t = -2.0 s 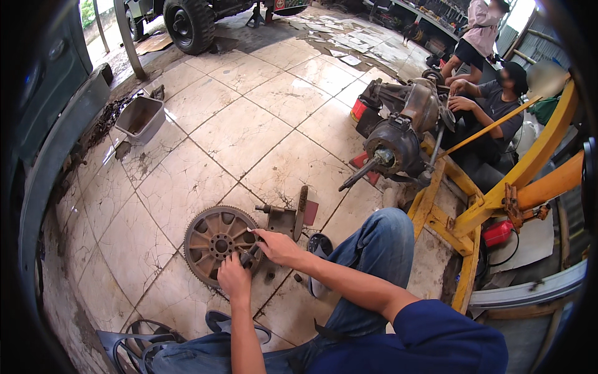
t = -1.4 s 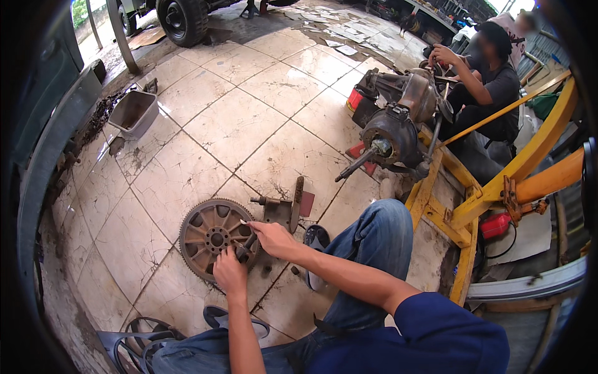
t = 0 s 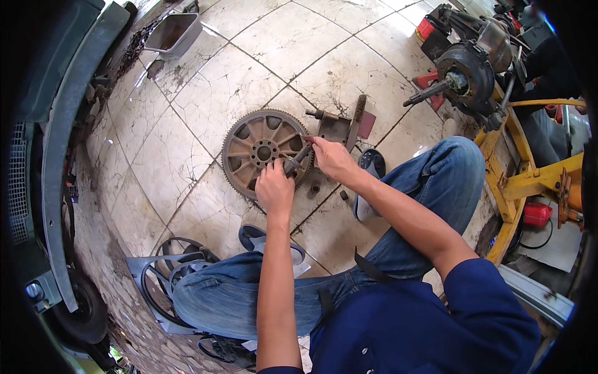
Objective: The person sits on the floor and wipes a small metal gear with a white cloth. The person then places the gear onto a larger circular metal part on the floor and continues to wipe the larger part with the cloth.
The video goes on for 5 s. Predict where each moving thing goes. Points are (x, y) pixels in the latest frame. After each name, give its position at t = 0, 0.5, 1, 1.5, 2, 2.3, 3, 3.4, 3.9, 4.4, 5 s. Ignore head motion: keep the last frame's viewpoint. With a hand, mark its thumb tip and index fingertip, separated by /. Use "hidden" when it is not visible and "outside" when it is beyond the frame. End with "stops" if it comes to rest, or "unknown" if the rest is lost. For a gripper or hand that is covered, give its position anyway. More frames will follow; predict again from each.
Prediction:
right hand: (313, 144)/(308, 137) (311, 142)/(305, 135) (314, 139)/(309, 134) (311, 140)/(306, 134) (312, 140)/(306, 132) (307, 161)/(297, 150) (307, 161)/(296, 150) (310, 156)/(299, 150) (308, 158)/(294, 153) (302, 162)/(299, 156) (307, 156)/(304, 152)

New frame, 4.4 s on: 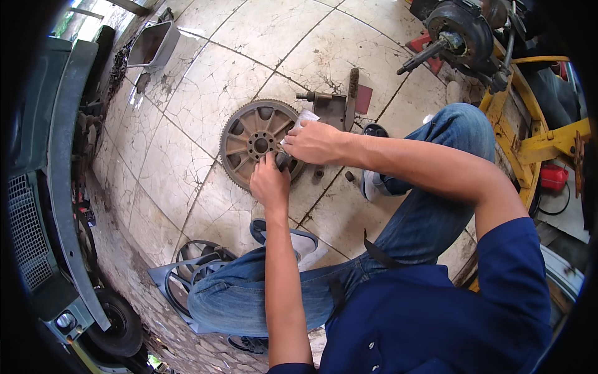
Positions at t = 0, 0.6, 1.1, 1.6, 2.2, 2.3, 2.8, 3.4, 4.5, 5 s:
red sandpaper piece with white backing: (301, 122) (302, 122) (307, 115) (304, 117) (296, 128) (297, 124) (290, 144) (291, 142) (296, 136) (288, 141)
right hand: (297, 150)/(294, 144) (302, 143)/(299, 139) (307, 142)/(306, 138) (313, 135)/(308, 133) (304, 143)/(293, 142) (304, 144)/(291, 145) (302, 144)/(293, 144) (303, 140)/(298, 138) (313, 136)/(301, 137) (305, 140)/(297, 140)

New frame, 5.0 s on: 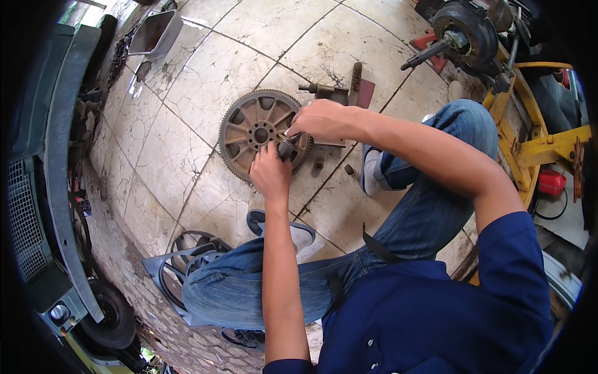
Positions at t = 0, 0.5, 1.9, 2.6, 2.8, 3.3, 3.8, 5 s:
red sandpaper piece with white backing: (290, 132) (293, 130) (296, 127) (297, 125) (309, 111) (306, 117) (306, 113) (294, 130)

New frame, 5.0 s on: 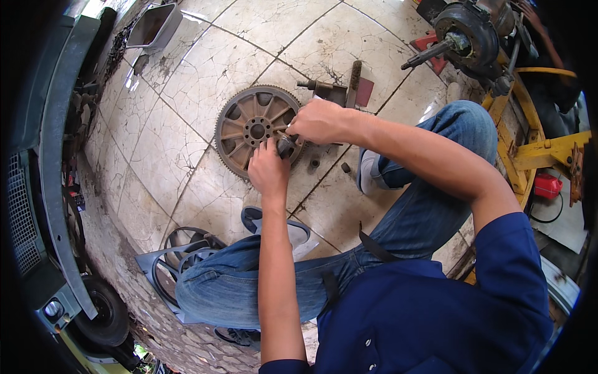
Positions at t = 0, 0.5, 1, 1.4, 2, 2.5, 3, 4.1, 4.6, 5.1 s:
red sandpaper piece with white backing: (292, 126) (295, 118) (289, 124) (291, 123) (305, 109) (293, 124) (295, 122) (295, 124) (288, 128) (303, 119)

